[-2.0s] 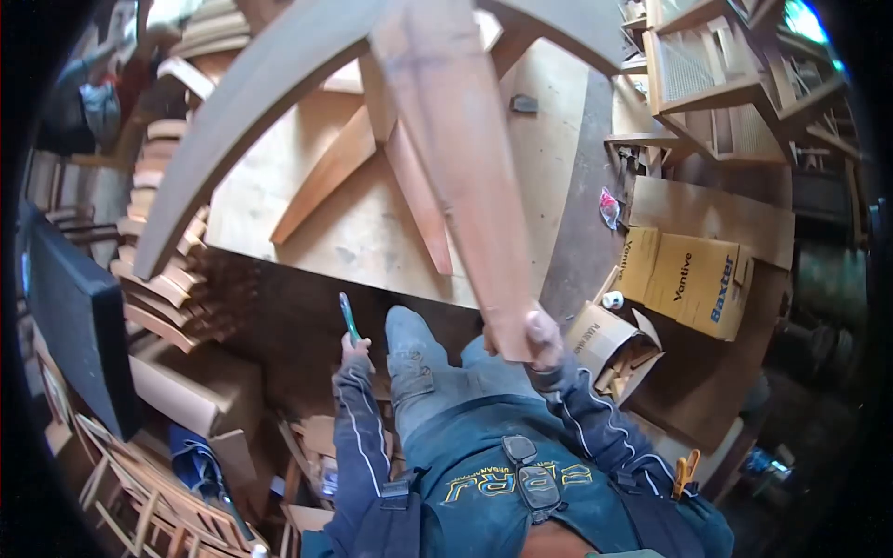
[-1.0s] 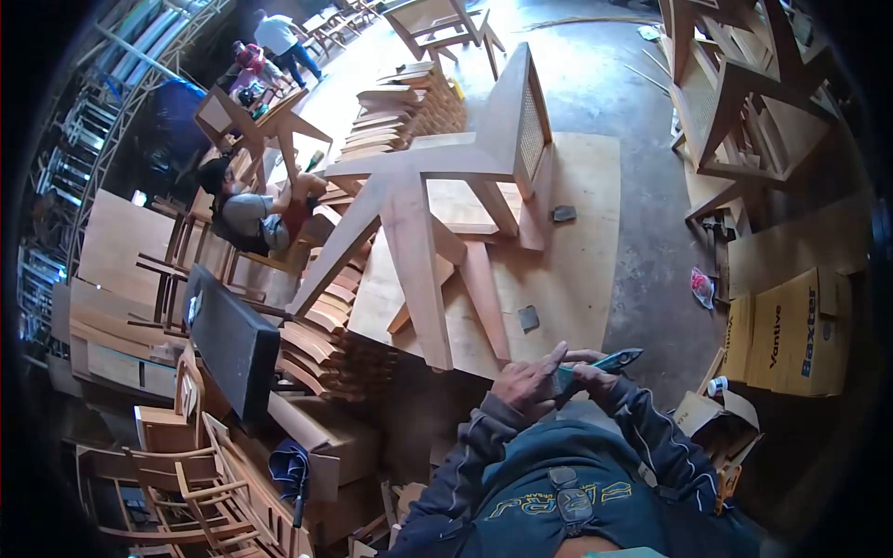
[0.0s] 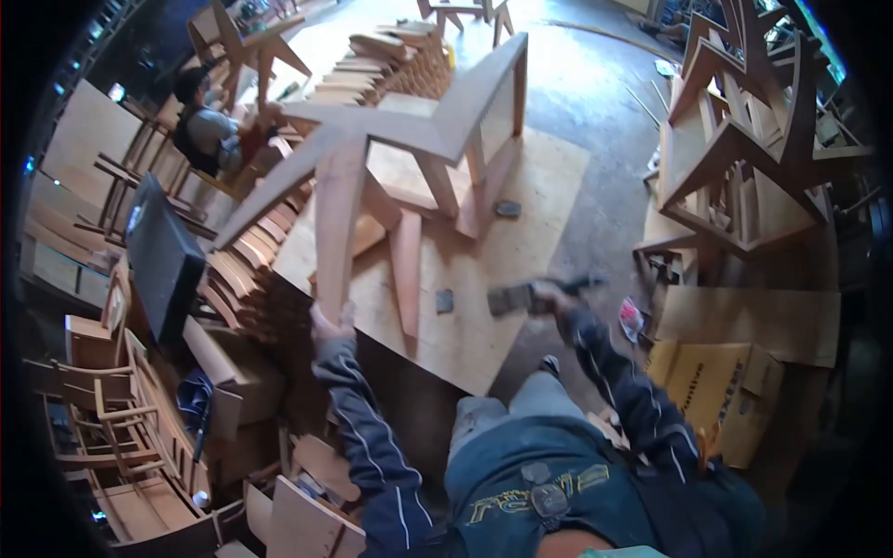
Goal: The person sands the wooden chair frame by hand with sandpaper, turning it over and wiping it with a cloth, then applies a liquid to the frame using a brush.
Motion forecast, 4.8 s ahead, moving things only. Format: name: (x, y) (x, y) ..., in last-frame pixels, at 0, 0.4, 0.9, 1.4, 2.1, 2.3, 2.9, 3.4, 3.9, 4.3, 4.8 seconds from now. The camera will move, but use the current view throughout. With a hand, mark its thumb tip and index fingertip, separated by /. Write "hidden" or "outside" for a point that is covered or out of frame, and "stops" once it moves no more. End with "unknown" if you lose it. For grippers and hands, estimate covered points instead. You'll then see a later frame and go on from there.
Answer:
wooden chair frame: (374, 153) (366, 158) (398, 137) (400, 138) (361, 165) (354, 178) (342, 185) (351, 169) (352, 177) (352, 202) (352, 202)
green-handled paintbrush: (541, 294) (493, 144) (508, 43) (471, 169) (420, 141) (433, 70) (366, 133) (396, 193) (330, 280) (330, 104) (326, 159)
left hand: (351, 305)/(322, 302) (351, 290)/(317, 292) (349, 296)/(316, 297) (347, 296)/(314, 301) (348, 291)/(315, 289) (349, 290)/(316, 291) (347, 291)/(313, 293) (349, 290)/(314, 291) (346, 302)/(305, 302) (448, 439)/(440, 444) (457, 394)/(451, 394)
right hand: (535, 287)/(526, 286) (484, 137)/(480, 132) (507, 42)/(501, 44) (464, 130)/(454, 129) (419, 166)/(412, 166) (436, 124)/(426, 119) (367, 145)/(366, 143) (395, 196)/(382, 196) (334, 268)/(315, 272) (327, 149)/(320, 150) (314, 175)/(302, 177)

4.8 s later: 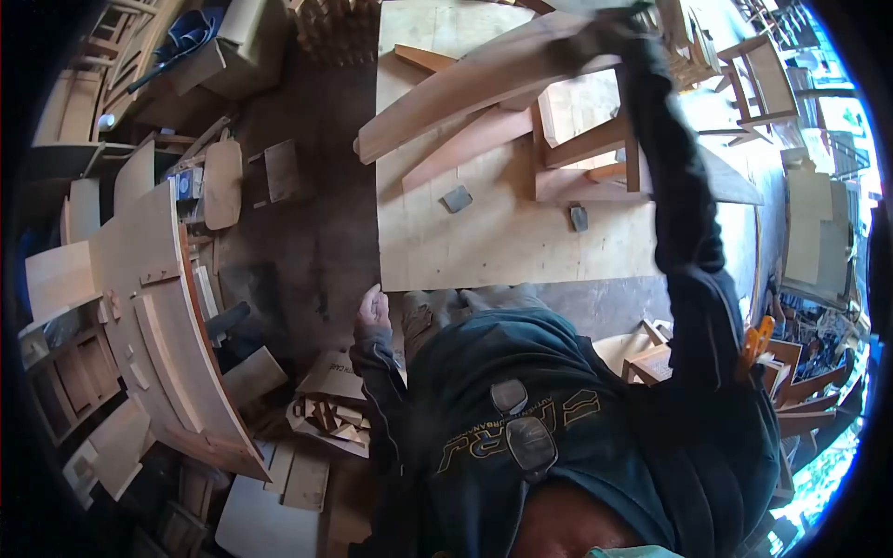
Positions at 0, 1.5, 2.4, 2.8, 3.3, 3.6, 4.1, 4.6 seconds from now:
wooden chair frame: (544, 81) (587, 53) (571, 48) (584, 58) (584, 75) (574, 77) (561, 81) (547, 72)
green-handled paintbrush: (597, 36) outside (640, 38) (691, 107) (738, 206) (713, 202) (688, 200) (564, 216)
left hand: (382, 294)/(377, 285) (412, 102)/(395, 111) (408, 88)/(395, 108) (408, 85)/(390, 100) (402, 88)/(384, 100) (402, 88)/(386, 98) (400, 85)/(386, 99) (410, 85)/(396, 102)
right hand: (568, 25)/(556, 8) outside (648, 51)/(638, 48) (641, 73)/(637, 74) (724, 211)/(709, 210) (699, 169)/(688, 166) (669, 193)/(660, 182) (560, 215)/(554, 203)

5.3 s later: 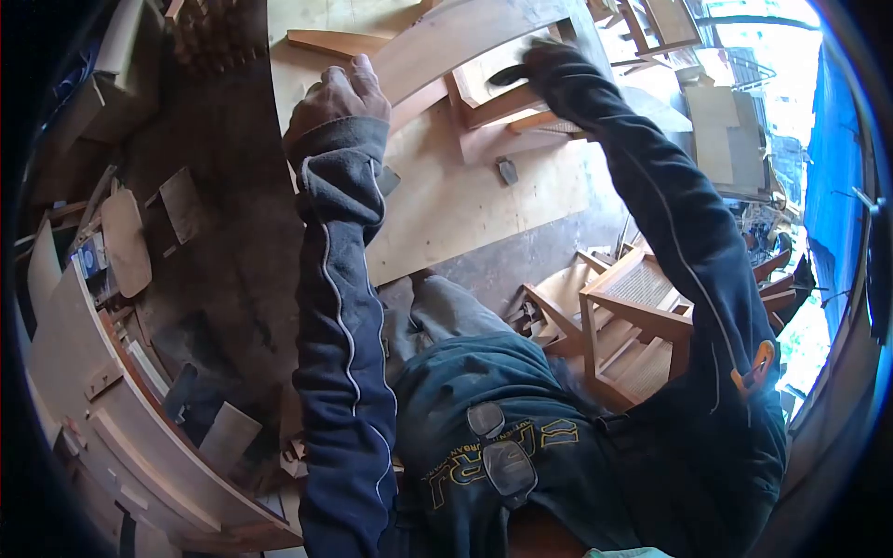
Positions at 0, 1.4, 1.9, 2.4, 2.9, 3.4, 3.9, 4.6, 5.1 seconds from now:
wooden chair frame: (481, 39) (523, 32) (518, 20) (520, 16) (552, 24) (518, 18) (501, 17) outside (529, 7)
green-handled paintbrush: (530, 67) (519, 142) (515, 89) (558, 71) (586, 98) (548, 98) (583, 218) (623, 210) (635, 145)
left hand: (363, 59)/(340, 88) (401, 31)/(361, 38) (401, 20)/(360, 45) outside/(378, 33) outside/(379, 12) (433, 64)/(419, 24) (435, 89)/(431, 22) (435, 92)/(439, 22) (438, 90)/(440, 21)
right hand: (531, 129)/(527, 119) (538, 141)/(511, 129) (509, 81)/(505, 68) (532, 68)/(540, 61) (569, 81)/(575, 75) (539, 97)/(537, 83) (582, 210)/(586, 197) (613, 203)/(626, 199) (630, 148)/(634, 141)

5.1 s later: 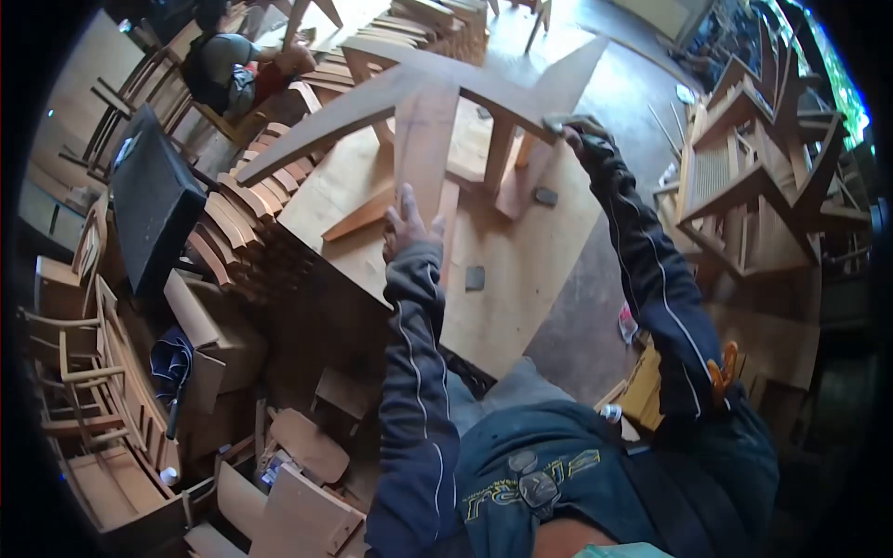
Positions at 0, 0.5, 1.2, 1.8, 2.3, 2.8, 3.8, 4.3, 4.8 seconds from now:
wooden chair frame: (433, 119) (424, 117) (434, 142) (374, 144) (344, 132) (346, 128) (392, 139) (385, 161) (354, 162)
green-handled paintbrush: (569, 127) (620, 399) (640, 306) (402, 93) (395, 68) (379, 83) (414, 150) (395, 177) (360, 186)
left hand: (442, 221)/(403, 185) (441, 239)/(393, 181) (478, 267)/(442, 224) (254, 231)/(275, 221) (247, 205)/(269, 199) (249, 210)/(277, 206) (253, 196)/(270, 206) (245, 166)/(289, 182) (240, 163)/(288, 179)
right hand: (568, 134)/(567, 125) (613, 393)/(624, 393) (641, 300)/(646, 298) (396, 99)/(399, 89) (385, 95)/(383, 85) (391, 124)/(388, 109) (365, 147)/(363, 137) (377, 159)/(375, 146) (331, 175)/(335, 163)

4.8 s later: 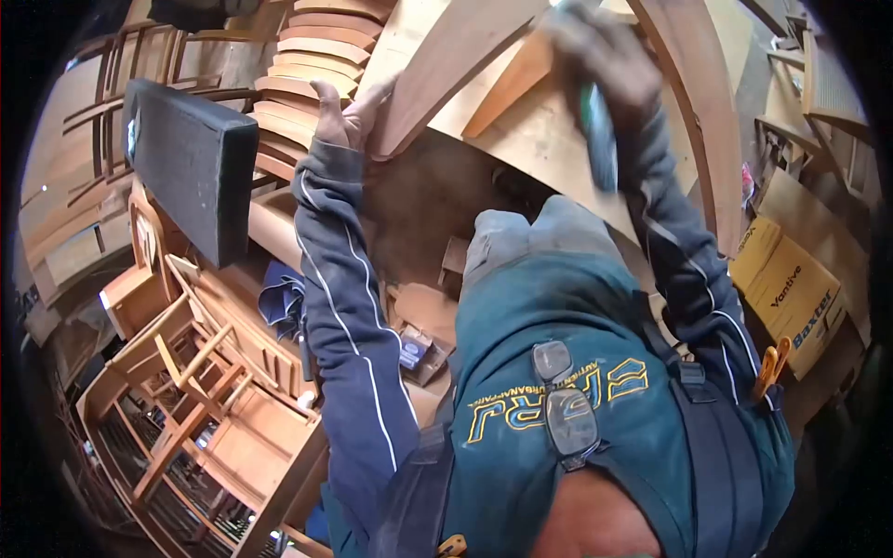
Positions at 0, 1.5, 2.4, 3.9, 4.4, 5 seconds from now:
wooden chair frame: (509, 28) (383, 15) (368, 19) outside outside outside
green-handled paintbrush: (592, 98) outside outside (436, 196) (483, 160) (578, 115)
left hand: (311, 82)/(399, 71) (369, 146)/(391, 118) (380, 160)/(366, 102) (391, 209)/(401, 174) (431, 162)/(440, 108) (438, 26)/(439, 13)
right hand: (527, 73)/(526, 51) outside outside (396, 207)/(412, 196) (500, 193)/(516, 174) (560, 103)/(561, 86)

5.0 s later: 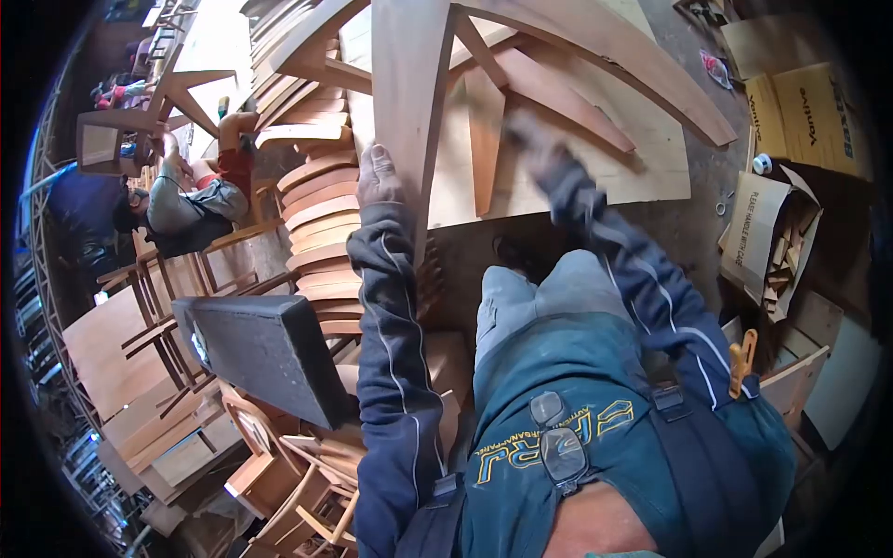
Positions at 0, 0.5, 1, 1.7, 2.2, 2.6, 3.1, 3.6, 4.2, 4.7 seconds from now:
wooden chair frame: (433, 49) (437, 74) (427, 34) (427, 74) (425, 62) (398, 32) (438, 82) (435, 98) (432, 40) (435, 38)
green-handled paintbrush: (530, 137) (450, 293) (484, 58) (495, 58) (464, 193) (496, 53) (485, 211) (460, 166) (465, 167) (646, 123)
left hand: (379, 149)/(375, 137) (375, 155)/(376, 138) (376, 154)/(375, 137) (377, 151)/(377, 134) (374, 158)/(380, 147) (377, 152)/(381, 145) (374, 149)/(382, 142) (353, 144)/(360, 129) (356, 150)/(370, 132) (415, 153)/(375, 126)
right hand: (510, 139)/(500, 125) (481, 294)/(462, 278) (485, 74)/(494, 61) (486, 51)/(495, 43) (481, 212)/(477, 199) (499, 69)/(507, 45) (477, 217)/(476, 202) (469, 187)/(464, 178) (479, 183)/(472, 175) (614, 120)/(612, 118)

